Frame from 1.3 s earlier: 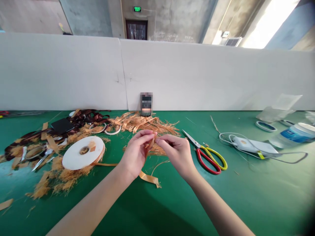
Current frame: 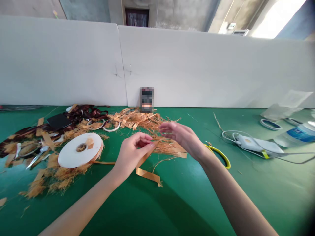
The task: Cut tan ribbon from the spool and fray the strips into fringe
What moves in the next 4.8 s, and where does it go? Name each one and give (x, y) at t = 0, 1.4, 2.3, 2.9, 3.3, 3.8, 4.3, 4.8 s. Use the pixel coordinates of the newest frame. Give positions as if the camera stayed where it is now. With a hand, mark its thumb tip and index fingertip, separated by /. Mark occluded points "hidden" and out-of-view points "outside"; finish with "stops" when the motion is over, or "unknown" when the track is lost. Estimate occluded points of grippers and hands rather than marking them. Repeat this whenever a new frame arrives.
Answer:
tan ribbon strip: (139, 170) (143, 176) (137, 175) (152, 167) (143, 172) (143, 166) (140, 154) (149, 149)
left hand: (155, 144)/(152, 142) (146, 152)/(151, 157) (155, 146)/(152, 143) (153, 144)/(148, 139) (157, 144)/(151, 143) (157, 137)/(151, 131) (155, 129)/(151, 124) (162, 132)/(155, 126)
right hand: (169, 125)/(162, 127) (173, 136)/(176, 135) (154, 149)/(157, 149) (154, 148)/(158, 152) (152, 150)/(158, 149) (159, 134)/(161, 132) (166, 113)/(168, 110) (160, 126)/(162, 118)

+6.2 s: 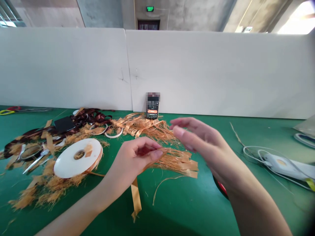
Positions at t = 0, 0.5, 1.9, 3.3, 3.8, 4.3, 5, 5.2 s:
tan ribbon strip: (135, 189) (136, 193) (132, 176) (135, 173) (139, 169) (143, 166) (145, 166) (142, 172)
left hand: (165, 152)/(164, 151) (168, 157)/(165, 157) (154, 141)/(155, 144) (160, 145)/(156, 139) (158, 137)/(154, 133) (161, 138)/(158, 132) stops
right hand: (171, 130)/(170, 127) (175, 139)/(186, 145) (162, 155)/(173, 170) (161, 141)/(160, 145) (160, 136)/(161, 138) (161, 135)/(161, 137) (167, 132)/(165, 135) (170, 131)/(167, 134)

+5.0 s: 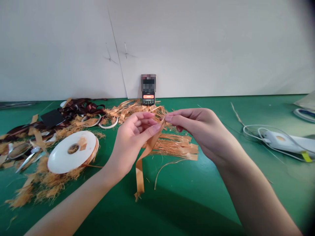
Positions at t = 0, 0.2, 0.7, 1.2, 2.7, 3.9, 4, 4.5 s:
tan ribbon strip: (141, 157) (139, 165) (145, 158) (140, 169) (125, 180) (150, 136) (151, 136) (156, 153)
left hand: (160, 124)/(153, 116) (162, 126)/(155, 118) (166, 132)/(160, 124) (169, 136)/(163, 130) (138, 136)/(146, 141) (109, 129)/(109, 121) (107, 137)/(107, 130) (178, 152)/(179, 151)
right hand: (166, 117)/(164, 120) (169, 116)/(165, 120) (168, 116)/(166, 119) (171, 119)/(171, 121) (182, 119)/(181, 124) (180, 133)/(196, 148) (182, 129)/(190, 143) (174, 149)/(175, 153)

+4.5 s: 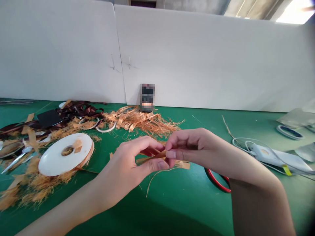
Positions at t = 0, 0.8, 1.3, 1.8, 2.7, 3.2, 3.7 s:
tan ribbon strip: (150, 157) (151, 144) (154, 151) (153, 152) (151, 159) stops
left hand: (169, 158)/(170, 157) (158, 127)/(156, 133) (163, 133)/(160, 137) (163, 134)/(155, 125) (165, 140)/(155, 128) stops
right hand: (166, 154)/(166, 158) (164, 137)/(161, 138) (165, 139)/(160, 136) (169, 134)/(166, 131) (175, 121)/(175, 124) (174, 123)/(179, 113) (171, 122)/(173, 114)

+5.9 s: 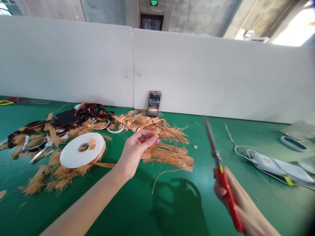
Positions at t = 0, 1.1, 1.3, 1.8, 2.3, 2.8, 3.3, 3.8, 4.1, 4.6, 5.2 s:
tan ribbon strip: (152, 150) (158, 147) (160, 151) (163, 152) (163, 151) (161, 149) (164, 147) (163, 145) (164, 146) (166, 147) (166, 149)
scissors with red and yellow handles: (220, 172) (186, 171) (184, 170) (186, 171) (199, 162) (211, 161) (201, 160) stops
left hand: (157, 137)/(154, 135) (159, 130)/(152, 128) (161, 133)/(155, 131) (167, 138)/(159, 134) (168, 136)/(162, 131) (166, 133)/(163, 130) (168, 136)/(163, 133) (167, 134)/(162, 131) (169, 138)/(163, 130) (170, 140)/(165, 134) (171, 140)/(165, 134)
right hand: (214, 180)/(216, 184) (181, 190)/(185, 179) (180, 185)/(186, 181) (182, 178)/(187, 184) (198, 168)/(196, 174) (212, 162)/(219, 170) (164, 130)/(163, 132) (170, 124)/(171, 129) (165, 131)/(165, 136) (169, 128)/(171, 123) (172, 130)/(174, 122)

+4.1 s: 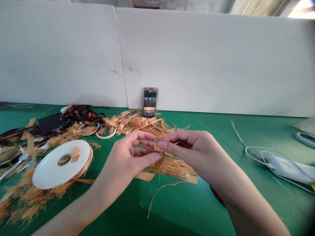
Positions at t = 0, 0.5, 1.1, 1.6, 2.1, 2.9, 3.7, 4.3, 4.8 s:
tan ribbon strip: (157, 165) (160, 167) (160, 169) (161, 170) (162, 171) (163, 166) (156, 171) (146, 180) (136, 193)
left hand: (164, 152)/(156, 140) (165, 154)/(159, 144) (167, 155)/(159, 145) (167, 158)/(160, 147) (165, 157)/(160, 145) (166, 151)/(158, 143) (163, 149)/(157, 141) (158, 156)/(154, 149) (154, 168)/(154, 163)
right hand: (158, 142)/(159, 149) (162, 140)/(166, 130) (168, 141)/(171, 127) (168, 152)/(168, 132) (178, 125)/(181, 120) (171, 129)/(174, 139) (191, 116)/(202, 134) (204, 116)/(217, 128) (171, 170)/(173, 169)

